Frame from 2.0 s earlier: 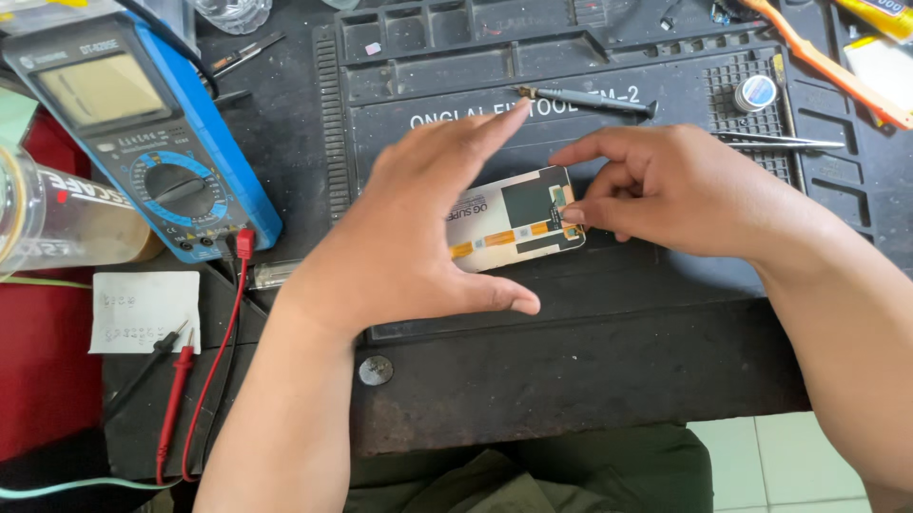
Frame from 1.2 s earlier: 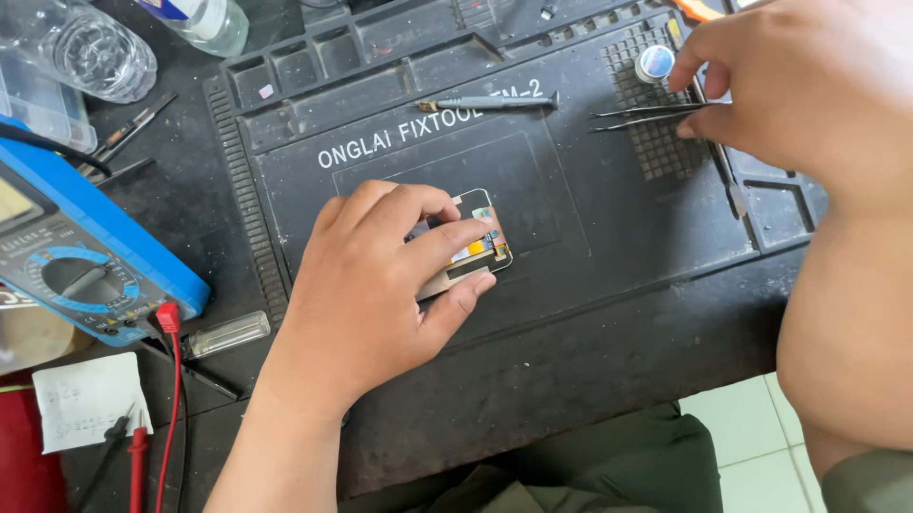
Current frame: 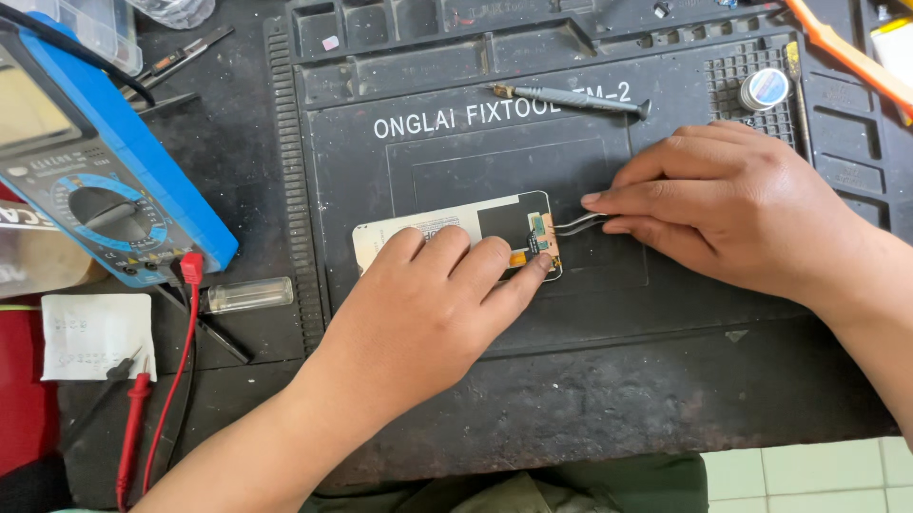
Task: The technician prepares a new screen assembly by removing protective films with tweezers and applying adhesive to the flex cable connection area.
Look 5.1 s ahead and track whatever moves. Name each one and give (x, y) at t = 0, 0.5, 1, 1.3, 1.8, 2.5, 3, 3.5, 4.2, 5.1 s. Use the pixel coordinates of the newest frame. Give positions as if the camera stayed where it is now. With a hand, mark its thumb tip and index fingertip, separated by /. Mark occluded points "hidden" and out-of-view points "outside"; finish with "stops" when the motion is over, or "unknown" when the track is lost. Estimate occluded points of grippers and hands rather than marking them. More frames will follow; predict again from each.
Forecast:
phone screen assembly with orange flex cable: (456, 249) (461, 246) (479, 188) (479, 188) (483, 189) (486, 192) (483, 208) (479, 227) (476, 240) (512, 232)
curved metal tweezers: (622, 215) (589, 220) (638, 191) (641, 186) (634, 242) (635, 244) (597, 285) (768, 272) (793, 229) hidden
left hand: (492, 279)/(541, 264) (476, 278)/(518, 272) (480, 229)/(507, 231) (498, 223)/(527, 232) (532, 220)/(534, 232) (474, 247)/(502, 144) (463, 261)/(437, 102) (425, 271)/(432, 131) (557, 322)/(437, 160) (450, 290)/(449, 163)
right hand: (618, 230)/(593, 209) (582, 233)/(571, 222) (644, 200)/(619, 181) (653, 190)/(633, 175) (611, 271)/(625, 240) (611, 262)/(593, 202) (545, 319)/(561, 261) (800, 373)/(672, 304) (661, 322)/(752, 210) (633, 286)/(662, 127)

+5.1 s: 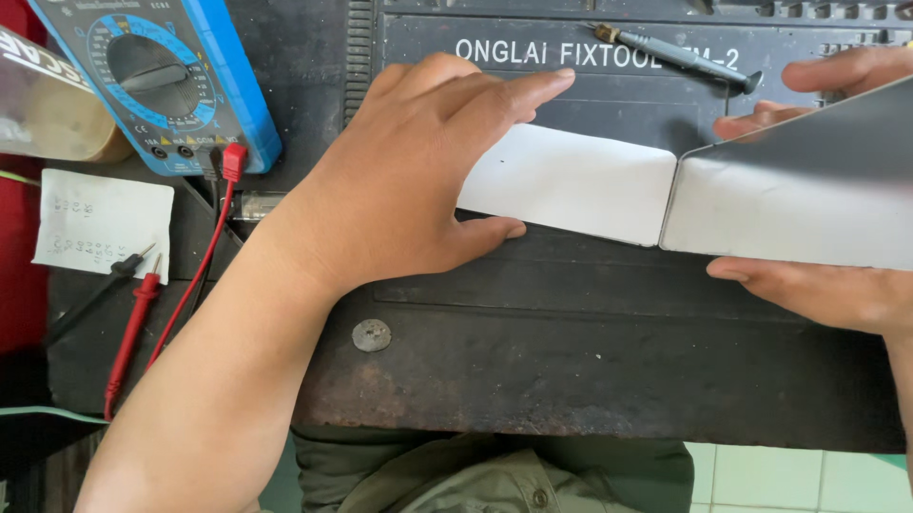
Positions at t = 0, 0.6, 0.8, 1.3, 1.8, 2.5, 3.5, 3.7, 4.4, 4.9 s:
phone screen assembly with orange flex cable: (599, 185) (622, 184) (618, 184) (626, 184) (620, 183) (627, 185) (560, 172) (572, 171) stops
curved metal tweezers: hidden hidden hidden hidden hidden hidden (895, 151) outside (716, 199) (728, 200)
left hand: (512, 239)/(562, 89) (473, 229)/(521, 80) (480, 215)/(531, 80) (510, 200)/outside (526, 253)/outside (473, 281)/outside (518, 238)/(527, 73) (476, 239)/(531, 86) (450, 209)/(490, 70) (449, 220)/(490, 57)
right hand: (709, 266)/(798, 93) (706, 270)/(910, 100) (710, 276)/(825, 78) (715, 272)/(845, 64) (715, 274)/(822, 67) (709, 264)/(802, 69) (825, 252)/(882, 150) (781, 253)/(880, 167) (633, 261)/(716, 203) (632, 271)/(727, 201)

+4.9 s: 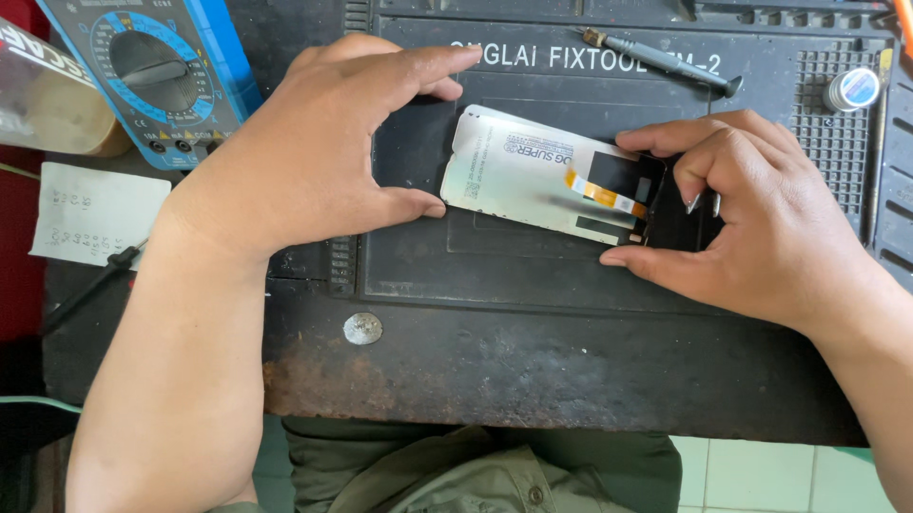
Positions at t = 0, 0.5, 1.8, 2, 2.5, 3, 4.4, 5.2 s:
phone screen assembly with orange flex cable: (553, 177) (556, 178) (552, 175) (546, 157) (566, 143) (560, 143) (541, 145) (540, 146)
curved metal tweezers: (703, 202) (750, 200) (756, 180) (723, 193) (718, 253) (677, 255) (665, 232) (664, 234)
left hand: (436, 219)/(475, 63) (451, 216)/(494, 80) (566, 231)/(562, 139) (546, 209)/(530, 159) (592, 153)/(648, 185) (618, 204)/(597, 212) (535, 225)/(586, 213) (532, 225)/(605, 214)
right hand: (613, 271)/(702, 203) (636, 279)/(735, 206) (652, 246)/(748, 197) (624, 244)/(722, 199) (660, 248)/(702, 234) (685, 238)/(626, 220) (647, 251)/(677, 232) (649, 256)/(681, 232)

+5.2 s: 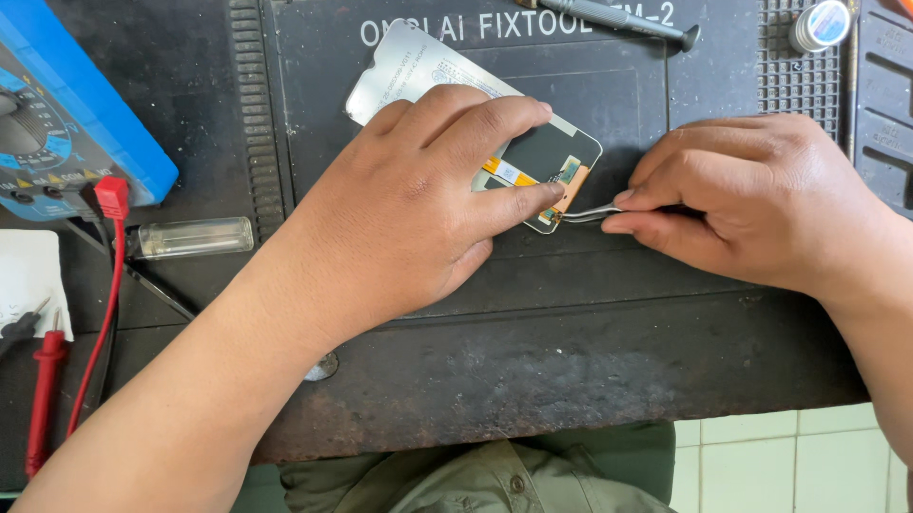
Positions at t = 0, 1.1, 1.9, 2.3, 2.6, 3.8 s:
curved metal tweezers: (628, 208) (627, 200) (628, 199) (627, 199) (626, 200) (603, 202)
left hand: (481, 218)/(558, 198) (478, 221)/(543, 205) (475, 218)/(541, 205) (474, 216)/(546, 205) (472, 208)/(549, 204) (477, 217)/(526, 204)
right hand: (614, 234)/(646, 204) (615, 212)/(629, 199) (611, 213)/(633, 198) (600, 219)/(626, 193) (598, 220)/(629, 202) (564, 220)/(575, 206)

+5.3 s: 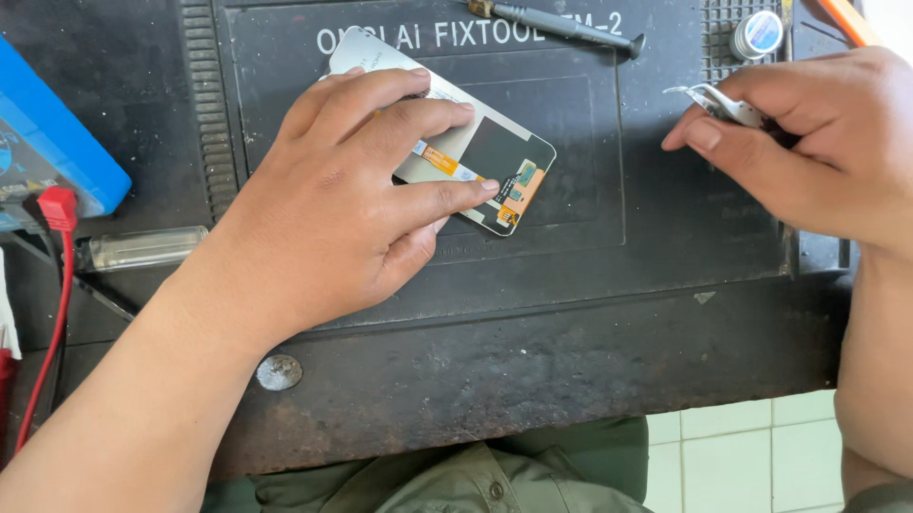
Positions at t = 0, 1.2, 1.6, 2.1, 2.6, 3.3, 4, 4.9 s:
phone screen assembly with orange flex cable: (439, 131) (432, 133) (421, 137) (423, 139) stops
curved metal tweezers: (735, 110) (586, 216) (576, 215) (578, 216) (575, 219) (579, 213) stops
left hand: (427, 222)/(483, 203) (435, 219)/(479, 202) (440, 236)/(509, 205) (440, 248)/(503, 207) (442, 248)/(507, 210) (442, 244)/(503, 209) stops
right hand: (689, 134)/(683, 145) (586, 230)/(564, 216) (574, 233)/(554, 218) (572, 236)/(556, 218) (568, 235)/(553, 222) (570, 226)/(566, 211) (576, 218)/(580, 206) (568, 223)/(577, 209)

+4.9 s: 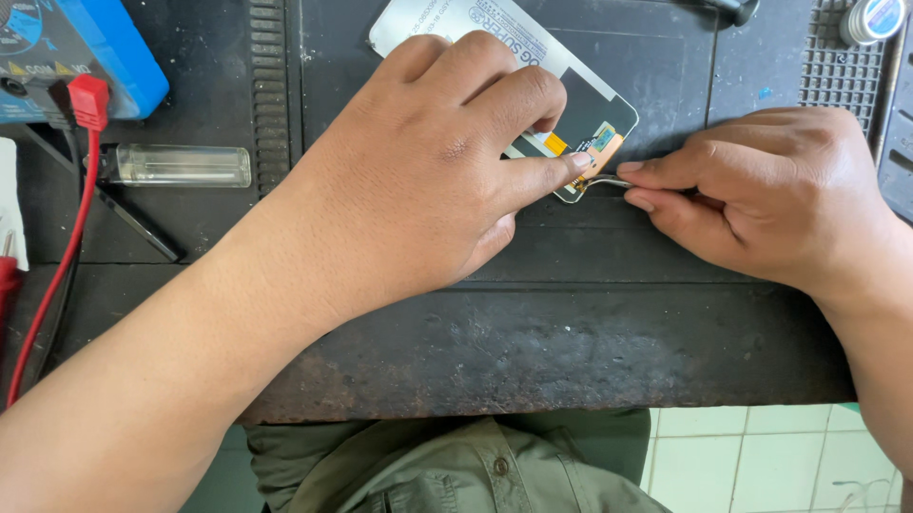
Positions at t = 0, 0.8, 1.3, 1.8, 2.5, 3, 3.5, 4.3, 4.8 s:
curved metal tweezers: (651, 185) (655, 186) (651, 187) (651, 184) (650, 187) (670, 186) (626, 196) (651, 193) (731, 147)
left hand: (505, 202)/(576, 169) (501, 204)/(567, 174) (506, 203)/(577, 172) (507, 199)/(573, 172) (506, 198)/(559, 175) (509, 199)/(574, 171) (510, 184)/(566, 171) (500, 184)/(561, 168) (582, 190)/(595, 160)
right hand: (633, 198)/(645, 184) (638, 200)/(645, 180) (632, 199)/(639, 186) (636, 199)/(646, 181) (635, 200)/(636, 182) (657, 208)/(655, 185) (586, 197)/(586, 191) (638, 210)/(637, 187) (703, 180)/(671, 194)

